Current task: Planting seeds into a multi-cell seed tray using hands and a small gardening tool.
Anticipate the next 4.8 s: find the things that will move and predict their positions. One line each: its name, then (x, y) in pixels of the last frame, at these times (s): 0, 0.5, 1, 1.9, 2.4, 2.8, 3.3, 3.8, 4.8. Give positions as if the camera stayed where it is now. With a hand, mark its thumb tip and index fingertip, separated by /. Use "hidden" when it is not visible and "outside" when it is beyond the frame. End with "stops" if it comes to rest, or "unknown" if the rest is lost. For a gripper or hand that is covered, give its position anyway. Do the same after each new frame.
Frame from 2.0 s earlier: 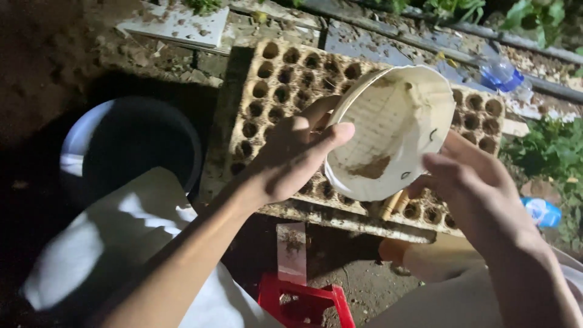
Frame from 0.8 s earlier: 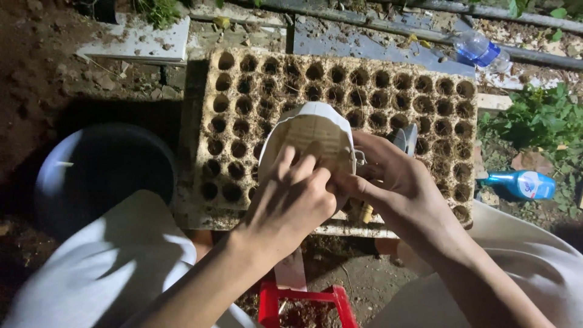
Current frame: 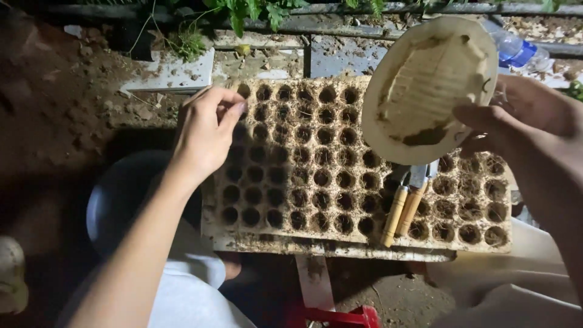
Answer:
small white plastic seed bowl: (430, 91) (414, 93) (398, 93) (409, 98) (355, 244) (310, 283) (310, 238) (307, 205) (311, 205)
left hand: (242, 109)/(243, 106) (254, 92)/(253, 95) (250, 84)/(256, 87) (236, 122)/(237, 123) (220, 160)/(215, 165) (234, 147)/(234, 159) (245, 145)/(236, 159) (318, 243)/(322, 236) (323, 246)/(329, 238)
right hand: (459, 114)/(455, 88) (441, 105)/(440, 87) (427, 106)/(428, 84) (437, 108)/(426, 93) (394, 264)/(394, 222) (333, 273)/(326, 231) (339, 240)/(331, 205) (337, 212)/(328, 177) (336, 209)/(334, 175)

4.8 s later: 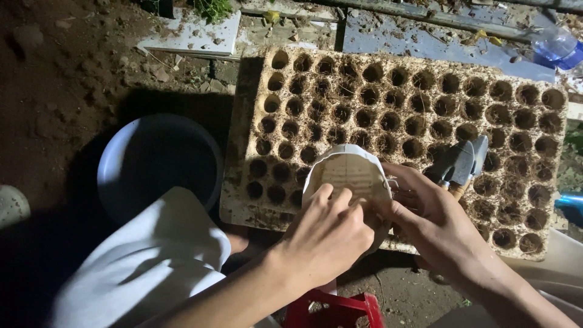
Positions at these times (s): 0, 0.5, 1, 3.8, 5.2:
small white plastic seed bowl: (347, 193) (349, 188) (348, 192) (516, 101) (364, 159)
left hand: (347, 236)/(354, 228) (339, 232)/(347, 222) (335, 240)/(350, 229) (286, 148)/(271, 158) (337, 209)/(349, 199)
right hand: (379, 201)/(373, 163) (378, 198)/(373, 159) (384, 203)/(371, 161) (524, 128)/(513, 102) (405, 182)/(409, 133)

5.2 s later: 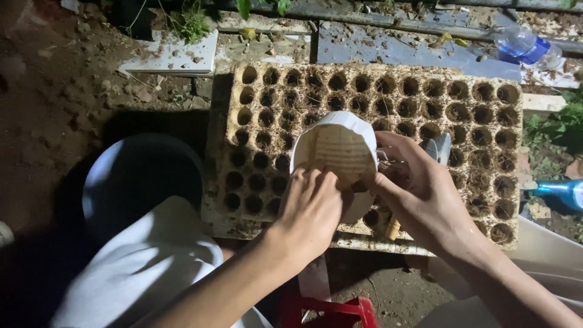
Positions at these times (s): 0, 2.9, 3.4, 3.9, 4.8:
small white plastic seed bowl: (334, 164) hidden hidden (425, 127) (316, 156)
left hand: (319, 215)/(330, 204) (230, 193)/(229, 212) (240, 191)/(228, 217) (316, 190)/(317, 192) (305, 211)/(319, 191)

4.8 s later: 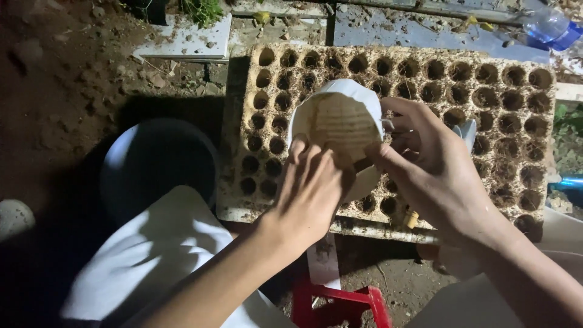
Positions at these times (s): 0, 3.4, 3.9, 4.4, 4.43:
small white plastic seed bowl: (336, 138) hidden hidden (458, 130) (453, 133)
left hand: (321, 197)/(335, 177) (266, 124)/(266, 137) (270, 125)/(269, 140) (276, 107)/(277, 112) (279, 101)/(278, 109)

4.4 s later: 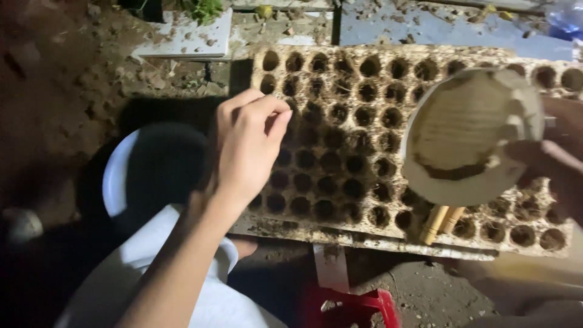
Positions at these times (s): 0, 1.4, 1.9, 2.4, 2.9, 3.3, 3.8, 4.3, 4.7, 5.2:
small white plastic seed bowl: (473, 137) (400, 155) (452, 129) (449, 134) (451, 136) (449, 137) (448, 134) (443, 138) (438, 136) (399, 141)
left hand: (287, 111)/(287, 120) (377, 222)/(405, 193) (287, 95)/(280, 102) (279, 118)/(289, 111) (288, 131)/(292, 131) (281, 96)/(279, 111) (288, 74)/(284, 93) (264, 112)/(294, 78) (280, 100)/(289, 102) (360, 195)/(366, 197)
right hand: (513, 151)/(512, 156) (437, 175)/(447, 123) (492, 138)/(501, 101) (493, 145)/(504, 99) (493, 144)/(509, 100) (492, 147)/(511, 99) (496, 145)/(520, 91) (489, 148)/(512, 94) (486, 147)/(502, 96) (437, 161)/(458, 102)

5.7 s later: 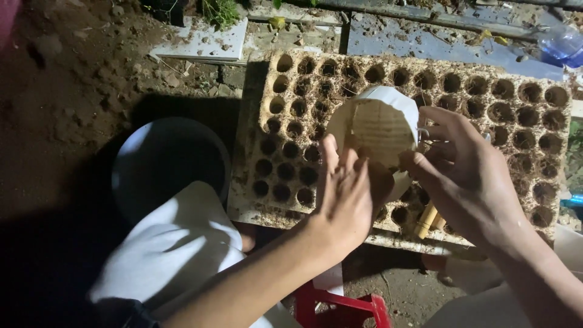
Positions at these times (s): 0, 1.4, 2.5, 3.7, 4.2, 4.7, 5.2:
small white plastic seed bowl: (373, 141) (453, 118) (226, 110) (230, 117) (239, 119) (239, 126) (238, 126)
left hand: (353, 195)/(356, 154) (289, 48)/(288, 74) (199, 123)/(209, 142) (199, 129)/(214, 132) (246, 152)/(237, 135) (246, 149)/(239, 147) (238, 148)/(235, 153)
right hand: (401, 158)/(422, 110) (489, 122)/(514, 90) (440, 150)/(449, 121) (442, 212)/(483, 185) (455, 210)/(487, 186) (438, 213)/(474, 192) (423, 214)/(479, 188)

